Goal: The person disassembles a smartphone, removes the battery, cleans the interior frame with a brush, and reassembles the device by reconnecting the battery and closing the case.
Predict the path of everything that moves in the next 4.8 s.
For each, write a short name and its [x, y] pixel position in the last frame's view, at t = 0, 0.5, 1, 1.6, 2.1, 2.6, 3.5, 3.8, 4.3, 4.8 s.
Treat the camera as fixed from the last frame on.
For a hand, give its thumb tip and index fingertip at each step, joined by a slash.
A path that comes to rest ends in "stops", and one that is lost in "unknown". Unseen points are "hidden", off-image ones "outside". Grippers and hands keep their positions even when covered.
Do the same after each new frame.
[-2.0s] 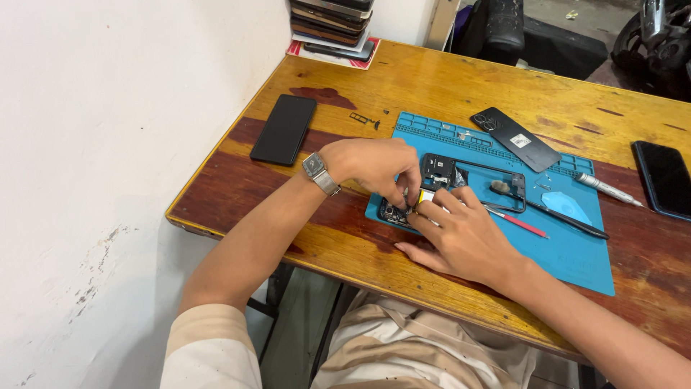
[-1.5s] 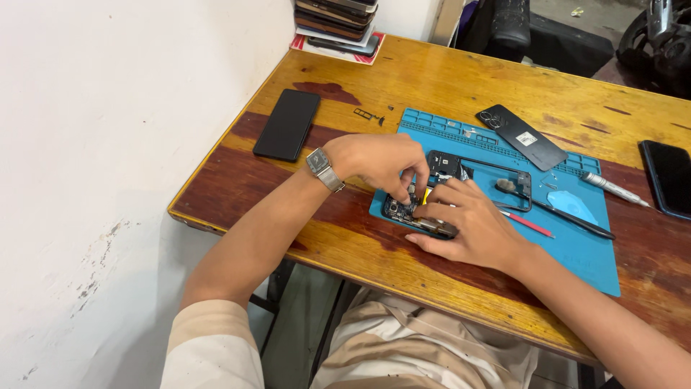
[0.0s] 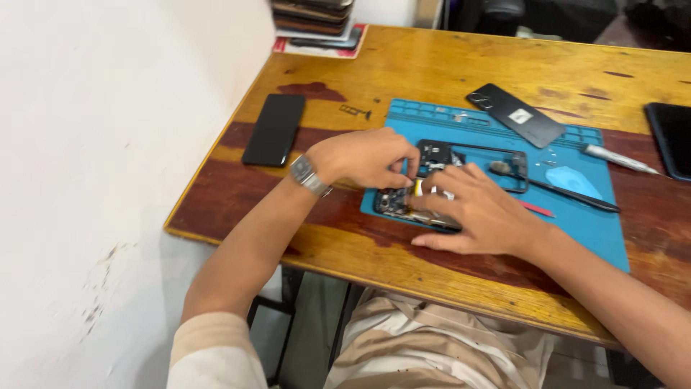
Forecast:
opened smartphone with white battery: [416, 205] [437, 205] [437, 205] [438, 204] [436, 204] [436, 203] [432, 202] stops
black plastic phone midframe: [472, 166] [471, 164] [432, 198] [436, 201] [434, 201] [435, 200] [431, 199] stops
left hand: [403, 186]/[405, 177] [421, 180]/[415, 167] [422, 207]/[433, 150] [388, 224]/[413, 173] [389, 221]/[414, 172] [390, 221]/[412, 172] [388, 223]/[411, 172] [387, 225]/[410, 172] [388, 225]/[408, 172] [386, 227]/[404, 172]
right hand: [421, 244]/[416, 204] [489, 197]/[499, 147] [456, 228]/[458, 179] [456, 235]/[466, 187] [457, 234]/[468, 186] [444, 244]/[438, 212] [434, 240]/[421, 221] [433, 237]/[426, 225] [436, 236]/[427, 222] [434, 234]/[433, 220]

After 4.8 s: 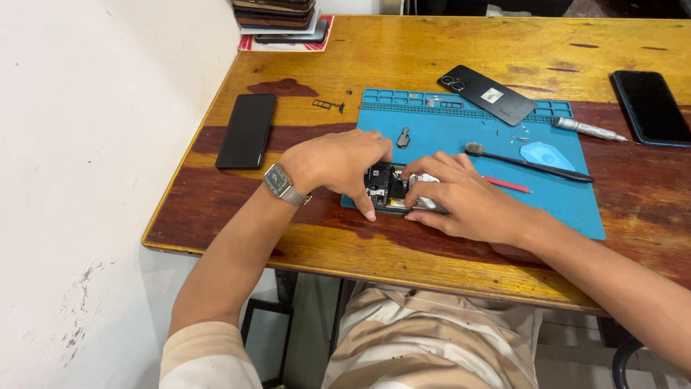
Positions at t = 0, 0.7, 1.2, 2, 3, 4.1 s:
opened smartphone with white battery: [406, 189] [407, 186] [410, 187] [419, 185] [421, 185] [412, 187]
black plastic phone midframe: [406, 187] [407, 184] [410, 186] [420, 182] [421, 184] [412, 186]
small silver phone component: [404, 138] [404, 138] [404, 138] [404, 138] [404, 138] [437, 148]
right hand: [413, 223]/[412, 209] [416, 221]/[409, 170] [437, 227]/[438, 166] [460, 195]/[435, 167] [502, 122]/[505, 122] [444, 137]/[443, 128]

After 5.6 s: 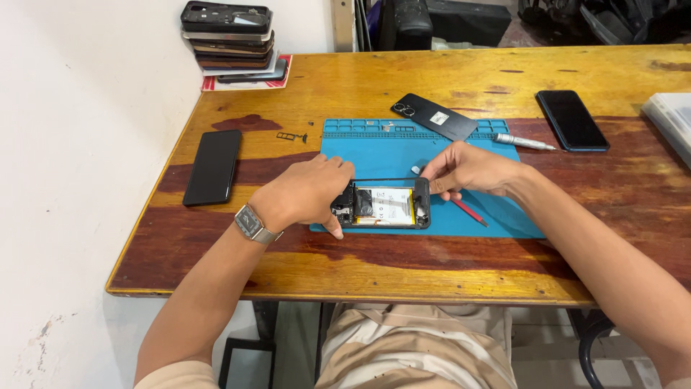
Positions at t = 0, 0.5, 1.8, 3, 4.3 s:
left hand: [335, 239]/[341, 182] [337, 238]/[342, 183] [335, 237]/[339, 181] [334, 237]/[339, 181] [345, 231]/[354, 177]
right hand: [427, 190]/[420, 191] [425, 195]/[419, 196] [434, 234]/[415, 220] [435, 230]/[419, 219] [416, 234]/[397, 178]

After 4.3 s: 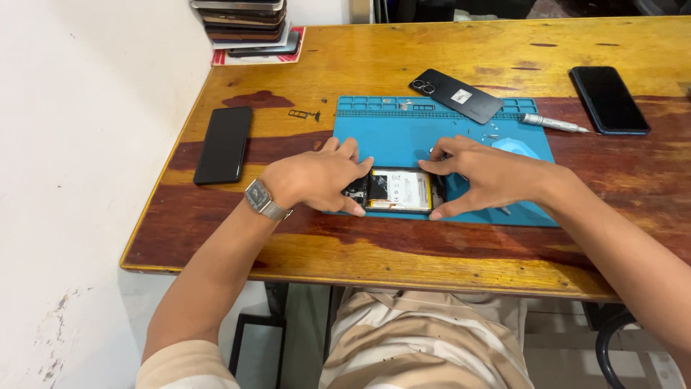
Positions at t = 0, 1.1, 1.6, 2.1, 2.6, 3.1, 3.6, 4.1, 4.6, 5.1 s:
opened smartphone with white battery: [395, 190] [399, 191] [402, 168] [402, 158] [408, 163] [411, 162] [417, 129] [419, 121] [422, 111] [413, 128]
black plastic phone midframe: [395, 189] [399, 190] [402, 168] [402, 158] [408, 162] [411, 161] [417, 128] [419, 121] [422, 111] [413, 128]
left hand: [358, 217]/[369, 162] [363, 220]/[367, 163] [373, 211]/[361, 159] [378, 208]/[361, 151] [376, 197]/[377, 171] [394, 191]/[401, 150] [383, 131]/[389, 117] [371, 127]/[382, 112] [372, 138]/[372, 83] [368, 99]/[372, 84]
right hand: [433, 222]/[415, 163] [435, 191]/[422, 170] [439, 133]/[429, 142] [447, 151]/[428, 120] [425, 191]/[420, 152] [422, 178]/[420, 162] [444, 145]/[456, 106] [447, 143]/[450, 118] [485, 92]/[468, 82] [465, 117]/[458, 105]

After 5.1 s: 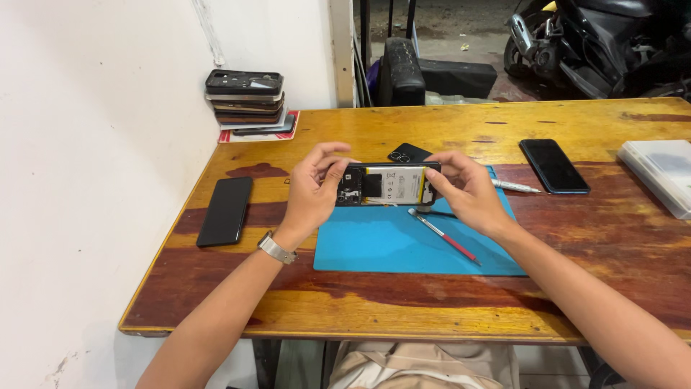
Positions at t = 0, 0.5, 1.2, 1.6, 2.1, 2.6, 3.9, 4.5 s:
opened smartphone with white battery: [387, 185] [381, 190] [385, 216] [387, 215] [386, 228] [384, 232] [382, 203] [389, 219]
black plastic phone midframe: [387, 185] [381, 186] [385, 211] [388, 208] hidden hidden hidden hidden
left hand: [346, 163]/[349, 151] [356, 189]/[356, 181] [367, 216]/[363, 207] [351, 213]/[346, 202] [343, 245]/[339, 230] [351, 255]/[361, 231] [385, 215]/[381, 171] [392, 229]/[390, 217]
right hand: [429, 174]/[423, 164] [413, 195]/[409, 182] [400, 224]/[401, 215] [416, 227]/[425, 215] [415, 262]/[409, 231] [419, 263]/[410, 238] [408, 211]/[415, 200] [400, 235]/[417, 226]

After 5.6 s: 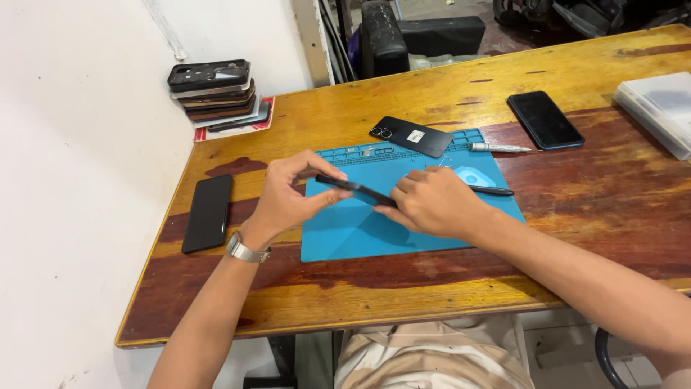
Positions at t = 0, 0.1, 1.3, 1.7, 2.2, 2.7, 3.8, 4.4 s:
opened smartphone with white battery: [362, 191] [363, 198] [374, 199] [377, 198] [380, 195] [377, 196] [365, 199] [366, 200]
left hand: [347, 193]/[340, 176] [353, 214]/[347, 182] [361, 204]/[361, 191] [357, 199]/[358, 192] [365, 199]/[371, 190] [357, 198]/[370, 192] stops
right hand: [380, 213]/[413, 205] [381, 218]/[412, 207] [385, 214]/[403, 197] [386, 210]/[413, 202] [381, 206]/[393, 196] [381, 206]/[389, 197] [380, 203]/[384, 189] [381, 203]/[384, 191]

